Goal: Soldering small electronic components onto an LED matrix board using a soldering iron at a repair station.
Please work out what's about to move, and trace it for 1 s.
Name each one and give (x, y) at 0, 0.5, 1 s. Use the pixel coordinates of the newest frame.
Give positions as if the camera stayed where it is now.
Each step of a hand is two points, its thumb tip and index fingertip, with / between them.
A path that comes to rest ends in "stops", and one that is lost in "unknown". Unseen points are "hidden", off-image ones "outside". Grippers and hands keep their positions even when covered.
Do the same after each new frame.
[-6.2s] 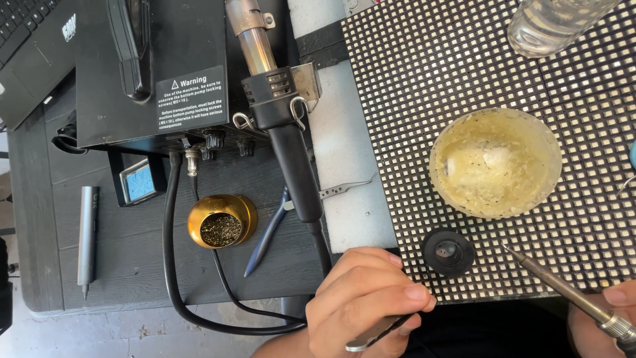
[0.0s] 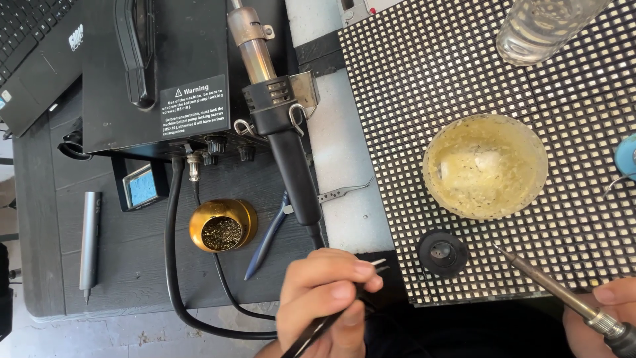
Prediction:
black curved-tip tweezers: (326, 320) (417, 296) (456, 301)
left hand: (347, 305)/(344, 293) (398, 340)/(386, 339) (442, 329)/(441, 316)

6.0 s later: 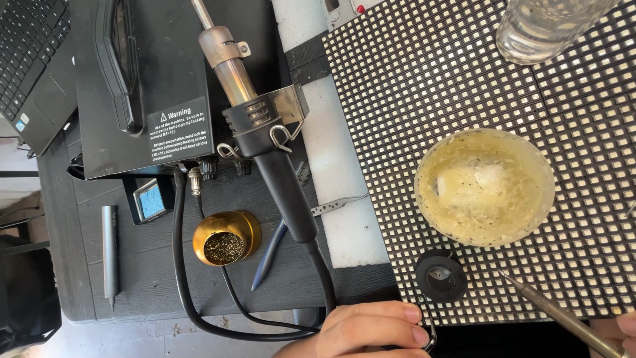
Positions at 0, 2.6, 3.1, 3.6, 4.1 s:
black curved-tip tweezers: (429, 341) (424, 346) outside outside outside
soldering iron with black handle: hidden (592, 336) (586, 321) (588, 335) outside
left hand: outside/(425, 353) outside outside outside outside

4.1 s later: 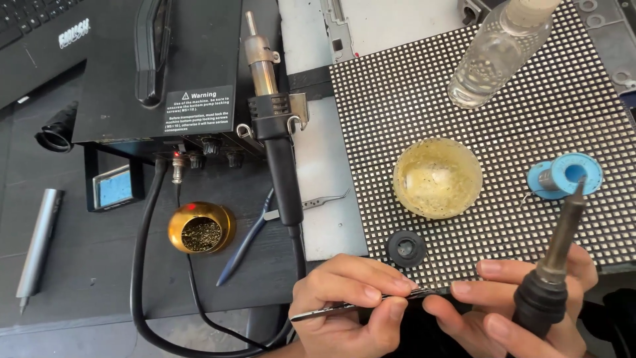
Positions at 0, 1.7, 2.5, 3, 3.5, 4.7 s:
black curved-tip tweezers: (353, 305) (329, 294) (329, 292) (327, 288) (333, 284) (332, 291)
soldering iron with black handle: (547, 283) (562, 326) (554, 309) (560, 311) (551, 304) (547, 300)
left hand: (401, 299)/(374, 297) (373, 276)/(353, 285) (375, 275)/(353, 282) (367, 277)/(347, 279) (375, 275)/(351, 275) (379, 279)/(353, 283)
right hand: (438, 301)/(494, 323) (521, 332)/(490, 318) (519, 354)/(482, 318) (518, 351)/(488, 320) (517, 347)/(479, 314) (519, 346)/(479, 311)

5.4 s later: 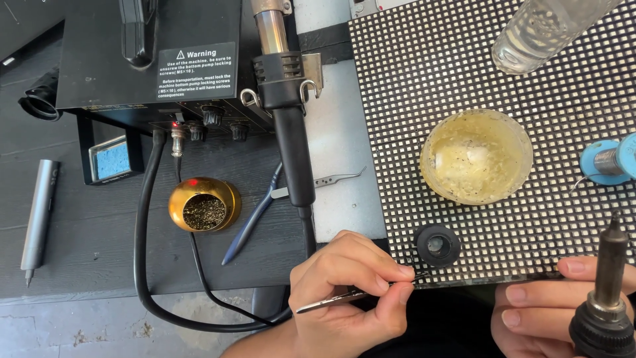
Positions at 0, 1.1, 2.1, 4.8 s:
black curved-tip tweezers: (358, 293) (328, 351) (344, 225) (312, 271)
soldering iron with black handle: (605, 306) (607, 310) outside outside
left hand: (413, 277)/(384, 288) (381, 349)/(344, 333) (335, 232)/(370, 192) unknown
right hand: outside/(512, 309) outside/(517, 313) outside (592, 356)/(598, 334)

